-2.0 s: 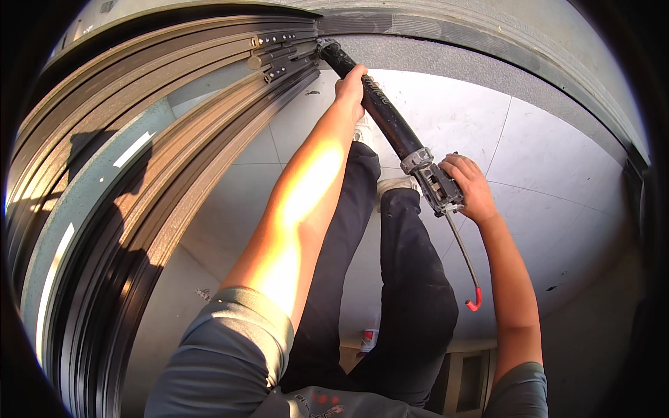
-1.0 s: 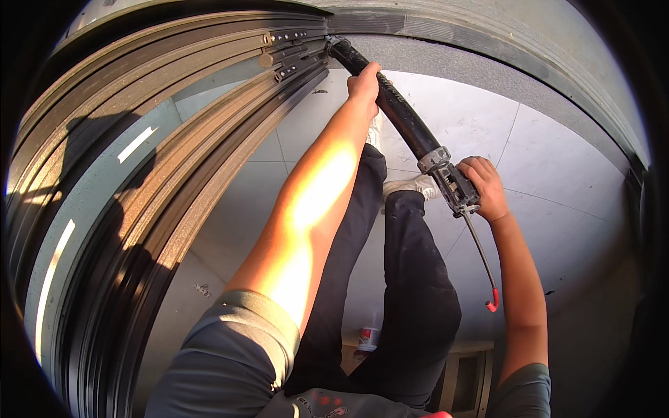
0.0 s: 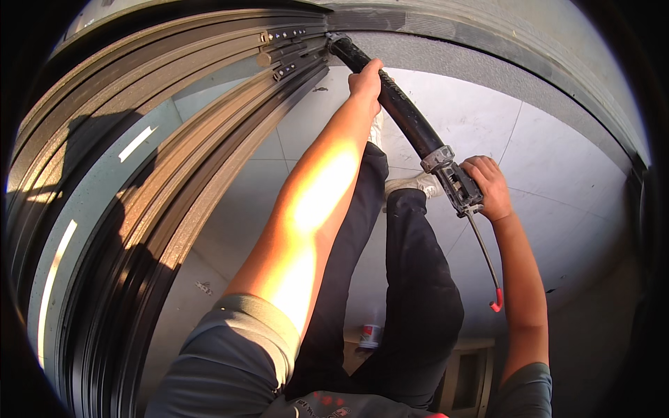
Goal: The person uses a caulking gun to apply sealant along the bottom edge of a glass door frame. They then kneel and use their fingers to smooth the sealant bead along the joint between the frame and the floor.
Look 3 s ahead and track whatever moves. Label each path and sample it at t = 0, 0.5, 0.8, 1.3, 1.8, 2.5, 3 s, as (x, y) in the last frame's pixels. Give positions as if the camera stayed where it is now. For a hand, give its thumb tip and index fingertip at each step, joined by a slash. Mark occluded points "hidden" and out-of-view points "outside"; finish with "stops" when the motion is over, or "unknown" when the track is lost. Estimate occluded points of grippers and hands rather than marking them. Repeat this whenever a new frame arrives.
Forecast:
black caulking gun with red hook: (429, 146) (401, 162) (397, 163) (391, 165) (397, 166) (410, 162) (413, 162)
left hand: (378, 64)/(380, 70) (373, 73)/(371, 79) (368, 74)/(369, 80) (369, 76)/(374, 85) (386, 79)/(386, 84) (404, 80)/(404, 85) (408, 81)/(406, 85)
right hand: (465, 184)/(463, 166) (434, 205)/(435, 182) (431, 204)/(432, 184) (429, 207)/(428, 194) (431, 209)/(433, 200) (434, 207)/(441, 206) (429, 205)/(437, 186)

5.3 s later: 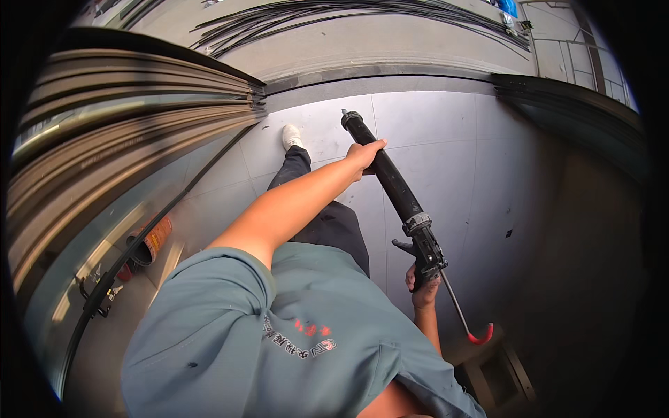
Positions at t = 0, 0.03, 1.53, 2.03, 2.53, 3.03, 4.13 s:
black caulking gun with red hook: (409, 208) (412, 210) (427, 241) (450, 218) (443, 222) (430, 234) (400, 210)
left hand: (387, 143)/(380, 153) (386, 144)/(379, 154) (419, 166)/(412, 176) (413, 146)/(409, 160) (395, 152)/(398, 165) (381, 157)/(378, 169) (382, 134)/(378, 140)
right hand: (429, 281)/(412, 271) (437, 282)/(415, 271) (417, 289)/(415, 277) (445, 254)/(450, 236) (446, 270)/(444, 249) (430, 282)/(429, 264) (428, 243)/(426, 219)

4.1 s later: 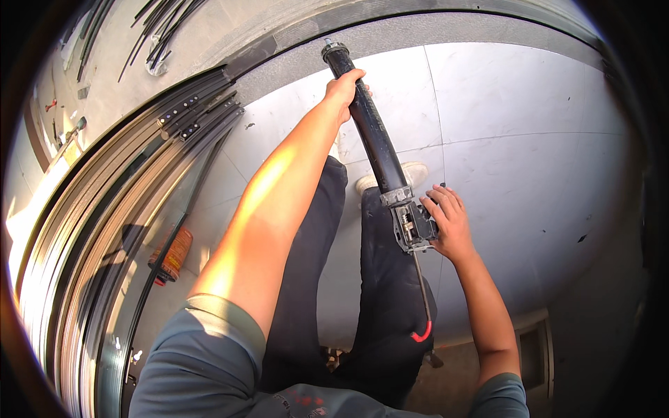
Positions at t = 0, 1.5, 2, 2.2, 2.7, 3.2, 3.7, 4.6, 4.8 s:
black caulking gun with red hook: (391, 181) (406, 152) (408, 153) (442, 152) (407, 190) (372, 155) (378, 146) (413, 137) (422, 135)
left hand: (364, 71)/(362, 79) (359, 56)/(360, 63) (382, 52)/(381, 59) (443, 58)/(439, 67) (417, 99)/(413, 108) (360, 76)/(360, 83) (358, 70)/(359, 78) (381, 61)/(380, 69) (390, 59)/(389, 67)
right hand: (429, 227)/(424, 199) (448, 183)/(443, 165) (443, 192)/(443, 174) (457, 210)/(464, 187) (412, 279)/(432, 230) (419, 205)/(407, 173) (429, 189)/(415, 162) (462, 171)/(454, 152) (470, 171)/(462, 152)

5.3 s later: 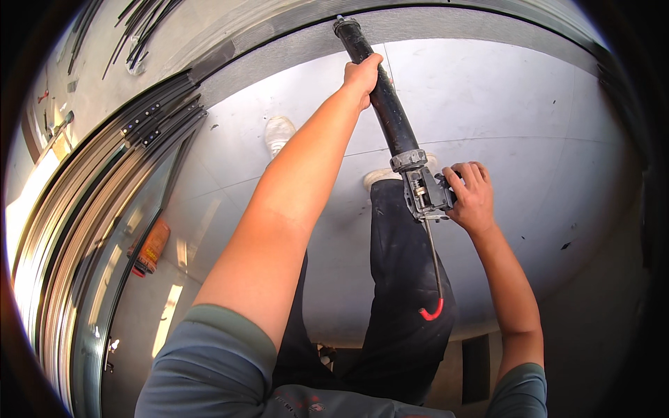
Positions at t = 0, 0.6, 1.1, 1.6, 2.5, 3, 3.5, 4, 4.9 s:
black caulking gun with red hook: (403, 145) (461, 239) (393, 352) (416, 303) (351, 351) (340, 347) (357, 339) (370, 328) (360, 351)
dark-framed folding glass door: (102, 240) (102, 240) (102, 240) (102, 240) (60, 240) (69, 274) (102, 329) (184, 403) outside
left hand: (380, 56)/(378, 67) (489, 126)/(472, 136) (177, 248)/(180, 248) (149, 312)/(154, 302) (88, 371)/(77, 355) (108, 388)/(100, 368) (157, 414)/(147, 406) outside outside
right hand: (453, 195)/(447, 170) (433, 354)/(479, 320) (394, 385)/(415, 366) (397, 321)/(409, 318) (348, 357)/(351, 359) (338, 349)/(338, 354) (352, 342)/(355, 344) (359, 332)/(364, 330) (338, 342)/(336, 342)

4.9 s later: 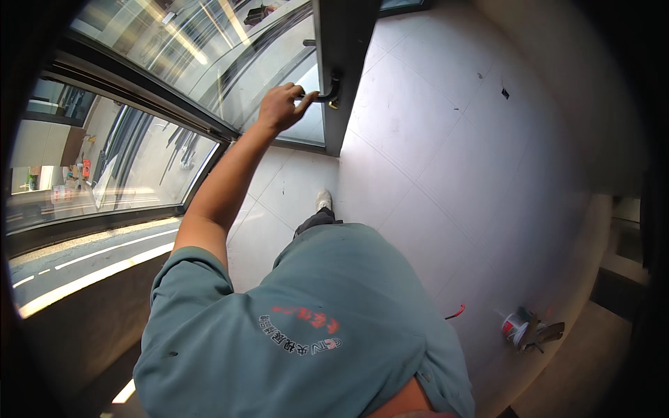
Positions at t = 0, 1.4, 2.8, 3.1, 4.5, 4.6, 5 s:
black caulking gun with red hook: (454, 315) (441, 156) (434, 168) (438, 163) (298, 129) (275, 137) (288, 142)
dark-framed folding glass door: (246, 68) (255, 17) (228, 30) stops
left hand: (317, 98)/(300, 97) outside (278, 95)/(267, 91) (285, 189)/(273, 194) (261, 205)/(248, 201) (256, 186)/(228, 172) (249, 191)/(241, 185)
right hand: (424, 318)/(424, 325) (447, 154)/(451, 168) (445, 160)/(445, 179) (443, 163)/(449, 173) (318, 132)/(326, 125) (305, 117)/(320, 117) (310, 119)/(328, 117)

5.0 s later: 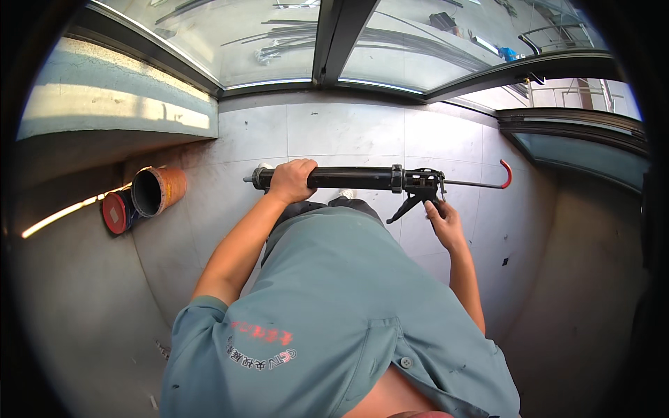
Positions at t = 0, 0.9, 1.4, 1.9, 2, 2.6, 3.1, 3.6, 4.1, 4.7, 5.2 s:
black caulking gun with red hook: (378, 178) (344, 175) (383, 181) (384, 174) stops
left hand: (313, 182)/(313, 172) (306, 167)/(308, 161) (273, 146)/(271, 135) (258, 152)/(249, 135) (262, 146)/(246, 129) (279, 144)/(251, 133) (280, 145)/(251, 135) (279, 144)/(251, 136) (265, 137)/(238, 142) (261, 133)/(234, 145) unknown
right hand: (426, 206)/(434, 214) (343, 177)/(341, 164) (378, 187)/(383, 180) (352, 149)/(354, 142) (331, 135)/(332, 129) (317, 118)/(324, 115) (317, 119)/(324, 117) (317, 120)/(323, 117) (318, 121)/(324, 117) (317, 98)/(318, 104) (314, 95)/(315, 101)

